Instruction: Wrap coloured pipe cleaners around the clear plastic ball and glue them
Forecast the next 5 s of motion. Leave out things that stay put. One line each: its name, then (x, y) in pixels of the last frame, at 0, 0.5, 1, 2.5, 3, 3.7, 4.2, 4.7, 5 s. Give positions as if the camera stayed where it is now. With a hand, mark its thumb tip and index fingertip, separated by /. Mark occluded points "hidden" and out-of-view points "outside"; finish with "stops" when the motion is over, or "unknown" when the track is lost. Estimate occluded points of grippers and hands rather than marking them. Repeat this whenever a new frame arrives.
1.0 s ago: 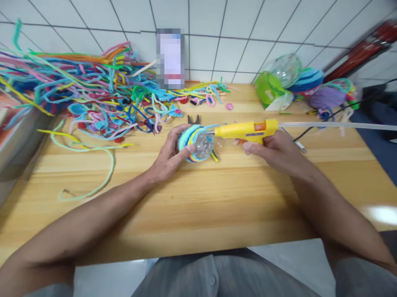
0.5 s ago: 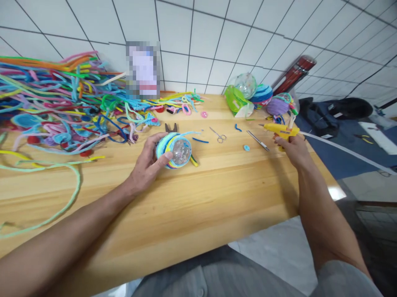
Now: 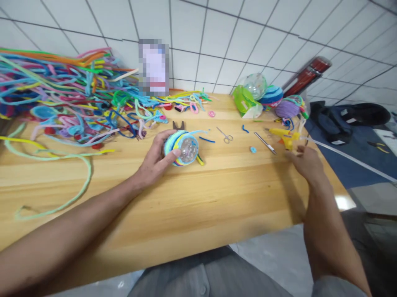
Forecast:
yellow hot glue gun: (288, 138) (276, 137) stops
light blue pipe cleaner: (197, 132) (193, 133) (187, 139) stops
left hand: (179, 151)/(176, 132) (181, 153)/(179, 134) (180, 153)/(180, 134) (181, 155)/(181, 134) (181, 155)/(181, 134) (181, 157)/(181, 135) (181, 156)/(181, 134) (182, 162)/(181, 134) (183, 166)/(181, 134)
right hand: (285, 152)/(294, 154) (198, 138)/(195, 132) (187, 139)/(191, 142) (186, 139)/(191, 144) (185, 140)/(191, 145) (185, 140)/(188, 143) stops

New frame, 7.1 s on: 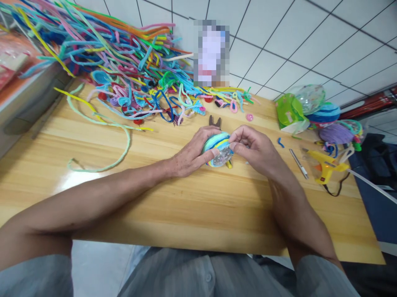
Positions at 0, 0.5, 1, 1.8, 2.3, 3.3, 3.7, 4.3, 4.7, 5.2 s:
light blue pipe cleaner: (230, 144) (230, 146) (231, 146) (230, 152) (230, 152) (238, 154) (233, 152) (229, 151) stops
left hand: (217, 155)/(224, 135) (217, 156)/(224, 136) (217, 157)/(224, 135) (221, 155)/(221, 141) (220, 156)/(221, 141) (220, 155)/(221, 142) (219, 155)/(222, 141) (220, 155)/(222, 142) (220, 155)/(221, 142) (219, 155)/(224, 139)
right hand: (230, 146)/(229, 145) (227, 147)/(232, 145) (227, 147)/(231, 145) (228, 154)/(230, 152) (229, 154)/(231, 153) (231, 157)/(231, 155) (230, 152)/(233, 161) (228, 152)/(233, 162) (232, 154)/(234, 157) (227, 152)/(232, 154)

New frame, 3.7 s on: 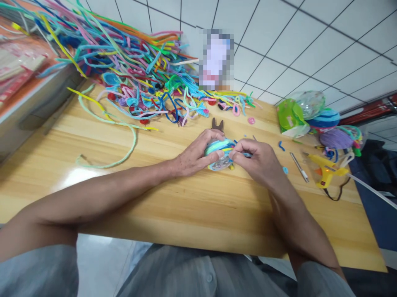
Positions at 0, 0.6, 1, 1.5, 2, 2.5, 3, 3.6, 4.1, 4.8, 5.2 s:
light blue pipe cleaner: (236, 153) (231, 152) (232, 153) (232, 151) (231, 152) (232, 153) (233, 152) (240, 154) (246, 155) stops
right hand: (232, 153)/(235, 161) (230, 153)/(235, 162) (234, 154)/(236, 158) (230, 153)/(235, 155) (228, 153)/(233, 156) (232, 155)/(234, 156) (234, 152)/(236, 154) (237, 174)/(236, 176) (238, 165)/(238, 166) (239, 165)/(240, 173) (235, 162)/(240, 156)

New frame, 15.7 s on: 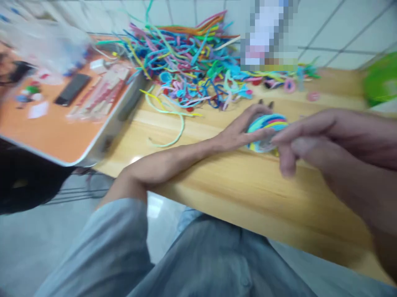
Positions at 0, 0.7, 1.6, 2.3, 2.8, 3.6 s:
left hand: (279, 133)/(274, 116) (276, 135)/(272, 117) (273, 134)/(272, 117) (269, 138)/(272, 117) (266, 130)/(272, 116) (273, 136)/(271, 118)
right hand: (300, 138)/(286, 144) (289, 144)/(285, 128) (277, 148)/(283, 126) (273, 150)/(282, 127) (273, 150)/(282, 127) (285, 146)/(286, 127)

